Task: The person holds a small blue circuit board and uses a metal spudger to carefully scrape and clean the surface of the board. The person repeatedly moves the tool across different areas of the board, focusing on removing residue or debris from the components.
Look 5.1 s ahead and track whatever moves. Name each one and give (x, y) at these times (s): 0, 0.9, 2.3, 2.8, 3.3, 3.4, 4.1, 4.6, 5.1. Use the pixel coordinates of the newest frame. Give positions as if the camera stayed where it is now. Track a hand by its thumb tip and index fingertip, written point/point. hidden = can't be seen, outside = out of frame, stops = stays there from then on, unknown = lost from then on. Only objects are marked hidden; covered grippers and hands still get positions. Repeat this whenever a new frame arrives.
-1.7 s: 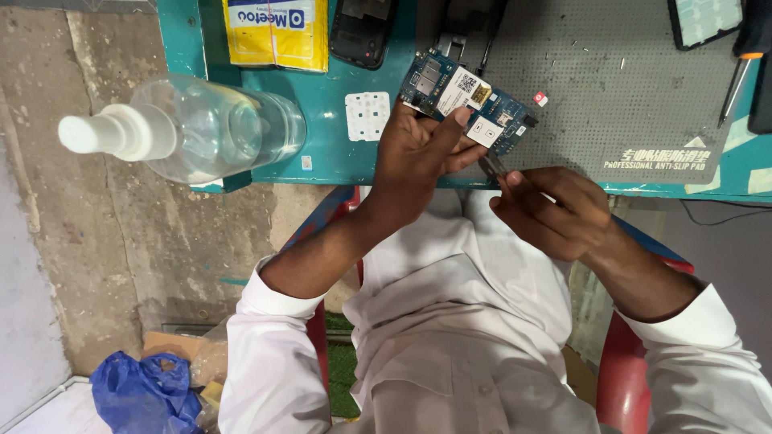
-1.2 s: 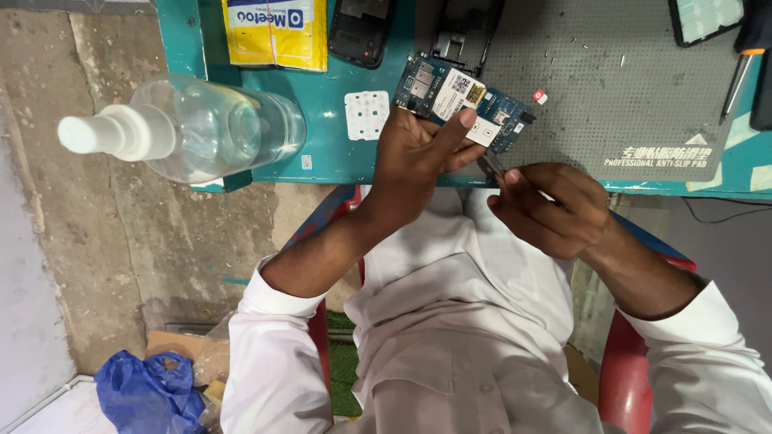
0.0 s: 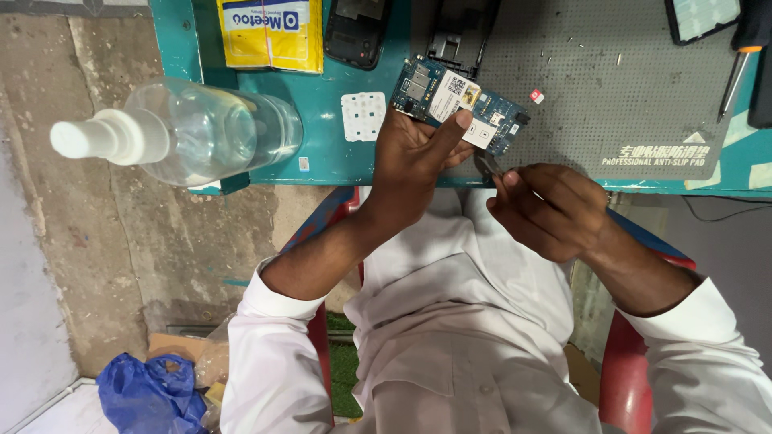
small blue circuit board: (460, 105) (463, 110) (485, 124) (487, 127) (485, 124) (485, 125) (481, 125) (484, 128) (488, 133)
thin metal spudger: (493, 170) (549, 145) (531, 149) (530, 136) (532, 141) (534, 143) (542, 154) (523, 153) (517, 147)
left hand: (466, 117)/(460, 103) (463, 128)/(454, 98) (468, 135)/(486, 121) (468, 137)/(487, 123) (467, 136)/(484, 124) (466, 136)/(482, 125) (465, 134)/(479, 128) (472, 142)/(484, 124) (490, 163)/(492, 123)
right hand: (493, 186)/(494, 195) (568, 145)/(596, 144) (545, 144)/(558, 146) (541, 133)/(562, 120) (540, 147)/(565, 125) (536, 150)/(562, 132) (541, 159)/(569, 150) (539, 151)/(560, 128) (530, 148)/(555, 119)

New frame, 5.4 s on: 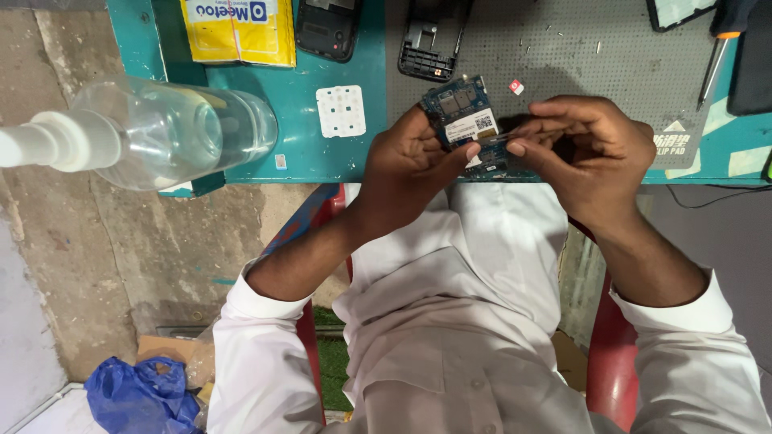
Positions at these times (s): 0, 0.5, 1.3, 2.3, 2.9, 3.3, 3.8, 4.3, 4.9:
left hand: (470, 151)/(469, 115) (469, 147)/(465, 114) (465, 147)/(463, 112) (466, 148)/(462, 114) (469, 147)/(468, 113) (472, 151)/(472, 117) (478, 161)/(475, 116) (469, 145)/(479, 110) (456, 138)/(471, 123)
right hand: (517, 140)/(538, 107) (527, 137)/(529, 114) (539, 124)/(538, 124) (543, 128)/(546, 117) (523, 142)/(539, 121) (522, 137)/(528, 126) (542, 129)/(546, 133) (543, 130)/(546, 134) (539, 135)/(544, 136)

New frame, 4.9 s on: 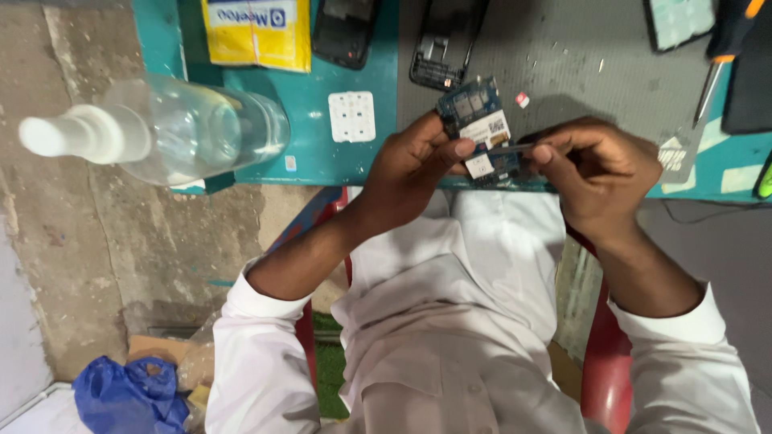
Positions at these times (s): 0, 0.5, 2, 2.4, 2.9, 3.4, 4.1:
small blue circuit board: (480, 131) (483, 148) (485, 132) (486, 133) (478, 127) stops
right hand: (542, 144)/(546, 145) (536, 160)/(537, 151) (539, 129)/(540, 133) (530, 138)/(534, 143) (538, 141)/(547, 146) stops

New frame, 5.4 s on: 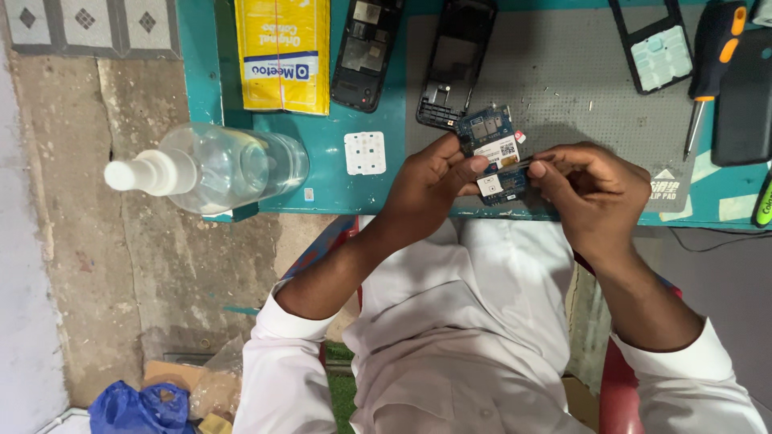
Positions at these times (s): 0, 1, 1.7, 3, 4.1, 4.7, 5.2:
small blue circuit board: (495, 154) (500, 177) (499, 175) (498, 173) (489, 172) (479, 194) (476, 207)
thin metal spudger: (526, 164) (553, 168) (551, 161) (546, 155) (543, 147) (536, 172) (528, 184)
left hand: (480, 160)/(496, 139) (487, 190)/(485, 184) (487, 191)/(495, 167) (483, 186)/(493, 159) (468, 163)/(486, 168) (466, 166)/(493, 174) (474, 175)/(495, 188)
right hand: (537, 165)/(542, 157) (576, 163)/(585, 156) (580, 161)/(583, 153) (577, 152)/(578, 147) (567, 139)/(564, 145) (556, 169)/(555, 166) (551, 177)/(548, 176)

